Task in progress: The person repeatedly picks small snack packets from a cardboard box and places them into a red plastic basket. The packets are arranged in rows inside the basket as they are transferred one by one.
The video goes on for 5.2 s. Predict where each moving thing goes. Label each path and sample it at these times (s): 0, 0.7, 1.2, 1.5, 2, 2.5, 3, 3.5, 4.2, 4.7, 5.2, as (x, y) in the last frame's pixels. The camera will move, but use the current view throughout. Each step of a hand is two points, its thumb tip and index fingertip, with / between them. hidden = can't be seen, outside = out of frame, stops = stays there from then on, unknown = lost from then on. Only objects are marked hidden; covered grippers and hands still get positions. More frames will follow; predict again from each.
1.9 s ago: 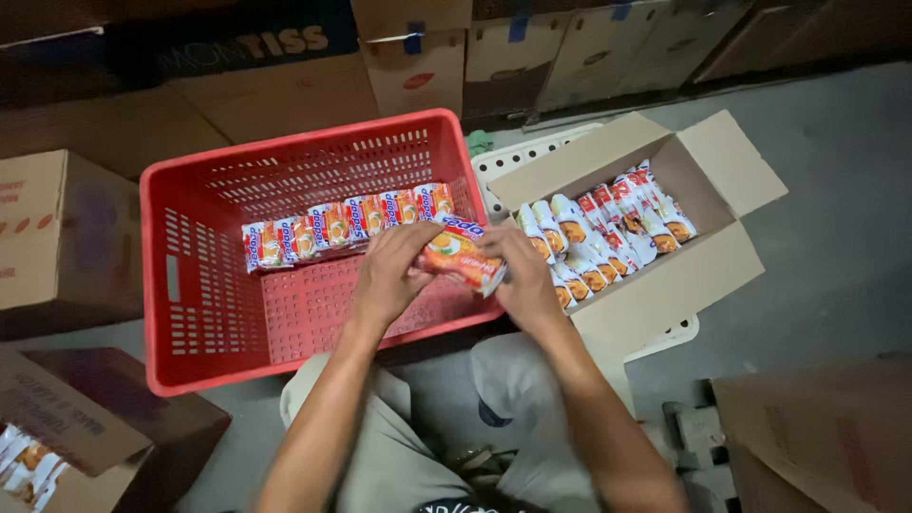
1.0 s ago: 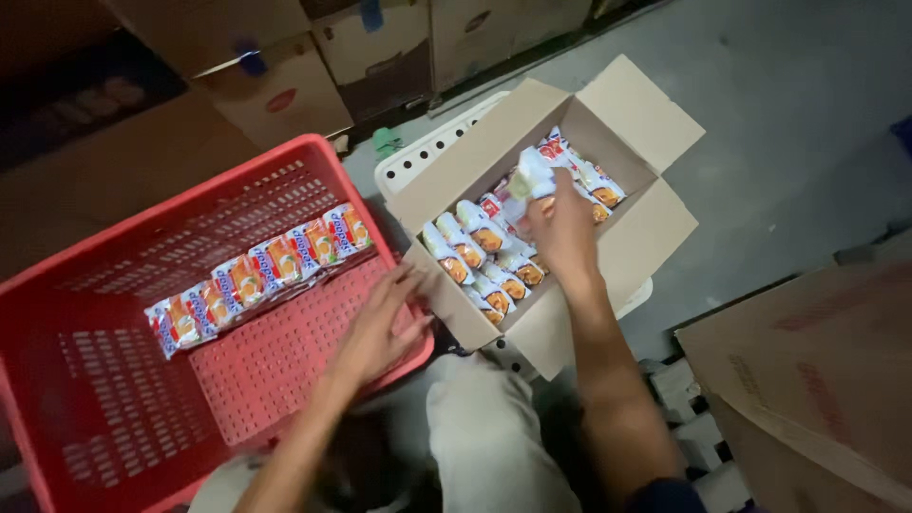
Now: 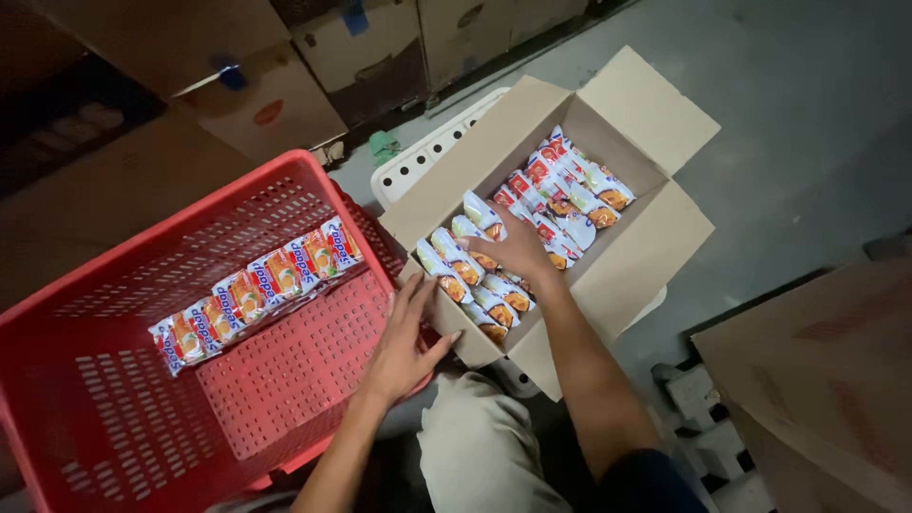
white and orange noodle packet: (244, 298) (244, 298) (244, 298) (244, 298) (244, 298) (244, 298) (243, 296) (208, 339) (369, 322) (559, 177) (502, 200)
left hand: (457, 342)/(438, 284) (401, 376)/(378, 324) (338, 418)/(311, 374) (314, 466)/(299, 417) (245, 409)/(236, 382) (251, 303)/(239, 279) (258, 302)/(248, 280) (200, 352)/(204, 327) (344, 336)/(345, 300) (467, 324)/(458, 265) (471, 324)/(456, 269)
right hand: (459, 249)/(483, 212) (492, 212)/(493, 219) (507, 204)/(508, 203) (502, 192)/(515, 173) (339, 427)/(329, 391) (393, 420)/(390, 374) (366, 410)/(365, 377) (308, 384)/(316, 347) (363, 339)/(378, 309) (563, 201)/(571, 180) (498, 219)/(506, 205)

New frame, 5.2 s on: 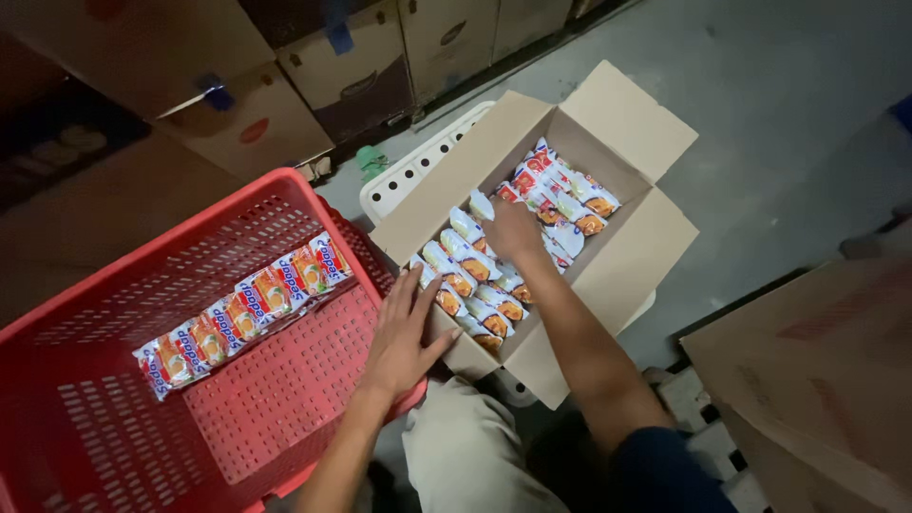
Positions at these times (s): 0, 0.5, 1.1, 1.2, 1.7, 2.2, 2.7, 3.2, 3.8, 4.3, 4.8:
white and orange noodle packet: (269, 296) (269, 296) (269, 296) (269, 296) (269, 296) (269, 296) (270, 295) (250, 331) (322, 331) (564, 183) (503, 188)
left hand: (459, 337)/(442, 282) (456, 342)/(444, 284) (371, 392)/(356, 338) (339, 411)/(329, 358) (245, 445)/(232, 411) (275, 356)/(258, 309) (279, 290)/(268, 276) (228, 339)/(220, 331) (302, 341)/(311, 324) (472, 305)/(455, 260) (477, 311)/(450, 259)
right hand: (483, 229)/(490, 215) (453, 245)/(486, 211) (487, 204)/(514, 171) (445, 219)/(457, 185) (294, 451)/(258, 415) (360, 434)/(345, 383) (394, 432)/(383, 389) (316, 430)/(309, 391) (320, 339)/(333, 300) (576, 206)/(592, 168) (504, 210)/(502, 186)

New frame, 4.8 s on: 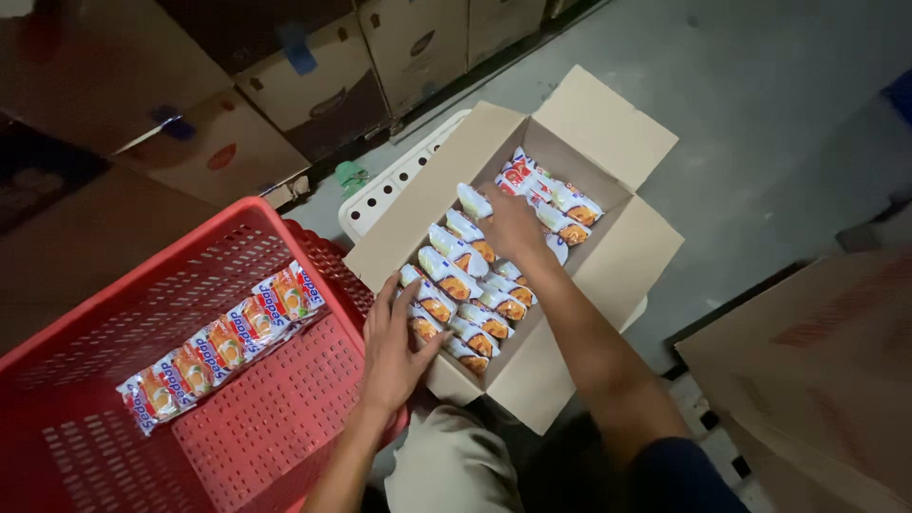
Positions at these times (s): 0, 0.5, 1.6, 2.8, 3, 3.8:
white and orange noodle packet: (477, 205) (473, 213) (481, 224) stops
white and orange noodle packet: (264, 313) (264, 313) (264, 313) (273, 307) (264, 321) (358, 365)
left hand: (450, 339)/(420, 287) (447, 342)/(414, 287) (333, 383)/(310, 353) (299, 328)/(282, 295) (289, 334)/(264, 304) (347, 377)/(355, 357)
right hand: (478, 228)/(476, 202) (440, 252)/(471, 214) (384, 280)/(383, 252) (337, 442)/(321, 397) (330, 432)/(312, 384) (389, 351)/(407, 316)

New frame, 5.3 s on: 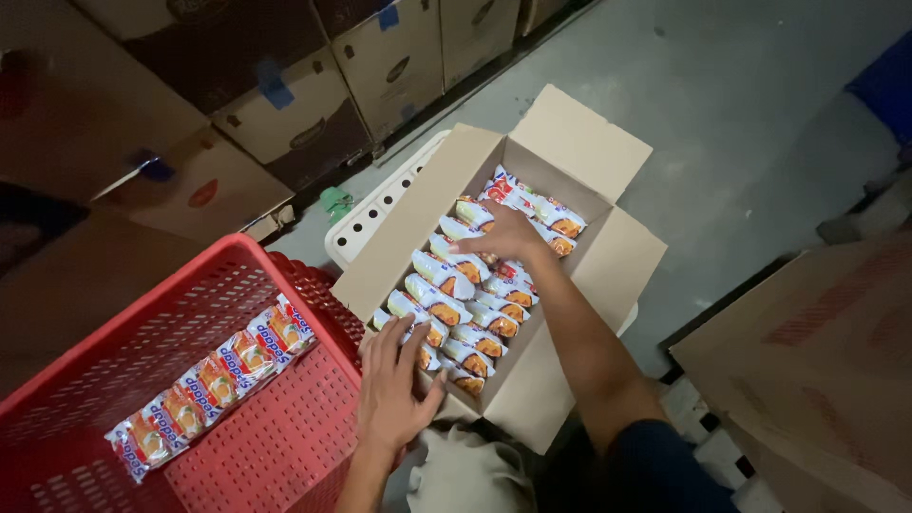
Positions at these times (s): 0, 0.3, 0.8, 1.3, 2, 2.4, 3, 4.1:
white and orange noodle packet: (285, 328) (285, 328) (285, 328) (285, 328) (285, 328) (293, 310) (227, 372) (502, 189)
left hand: (443, 376)/(428, 332) (444, 377)/(427, 332) (441, 373)/(427, 330) (395, 391)/(378, 358) (316, 362)/(291, 334) (316, 316)/(309, 295) (224, 380)/(231, 364) (443, 381)/(433, 342)
right hand: (453, 254)/(482, 208) (451, 252)/(479, 209) (453, 220)/(475, 216) (373, 290)/(379, 266) (344, 451)/(348, 416) (339, 436)/(313, 415) (308, 363)/(326, 328) (514, 194)/(518, 168)

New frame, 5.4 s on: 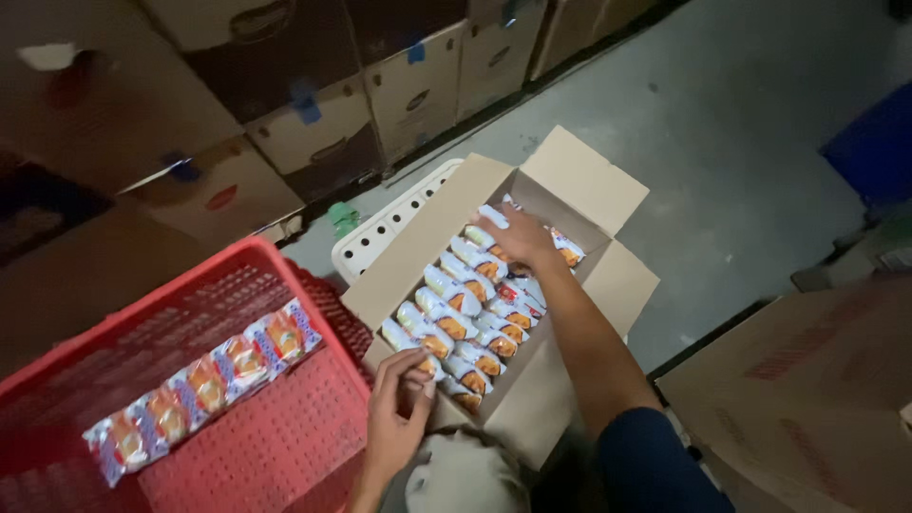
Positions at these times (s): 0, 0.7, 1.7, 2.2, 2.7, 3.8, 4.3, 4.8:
white and orange noodle packet: (497, 219) hidden hidden hidden hidden (499, 238) stops
white and orange noodle packet: (118, 443) (118, 443) (118, 443) (128, 456) (91, 482) (431, 369) (520, 203) (501, 208)
left hand: (425, 388)/(427, 361) (290, 507)/(283, 470) (131, 451)/(113, 442) (139, 452)/(130, 439) (99, 479)/(111, 478) (418, 401)/(405, 353) (424, 395)/(423, 358) (420, 397)/(419, 361)
right hand: (473, 221)/(499, 213) (307, 408)/(293, 361) unknown

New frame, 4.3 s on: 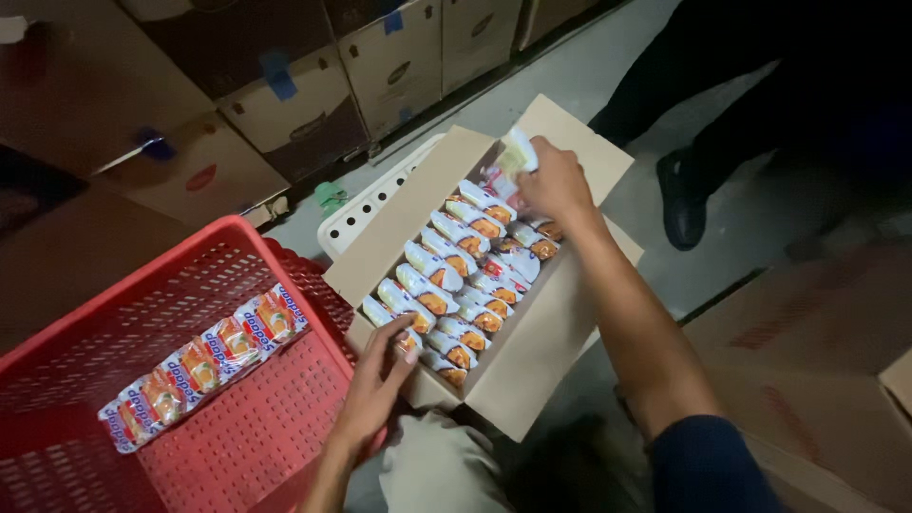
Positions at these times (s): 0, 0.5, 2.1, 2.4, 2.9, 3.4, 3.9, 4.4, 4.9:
white and orange noodle packet: (509, 167) (492, 175) (516, 175) stops
white and orange noodle packet: (165, 395) (165, 395) (165, 395) (165, 395) (165, 395) (153, 408) (124, 441) (317, 385) (581, 206)
left hand: (415, 357)/(413, 323) (411, 360)/(409, 326) (225, 476)/(217, 458) (186, 448)/(172, 436) (182, 398)/(166, 379) (189, 404)/(153, 394) (106, 462)/(152, 442) (306, 399)/(322, 373) (427, 351)/(412, 312)
right hand: (522, 182)/(529, 166) (489, 190)/(495, 182) (251, 487)/(240, 448) (310, 473)/(292, 444) unknown

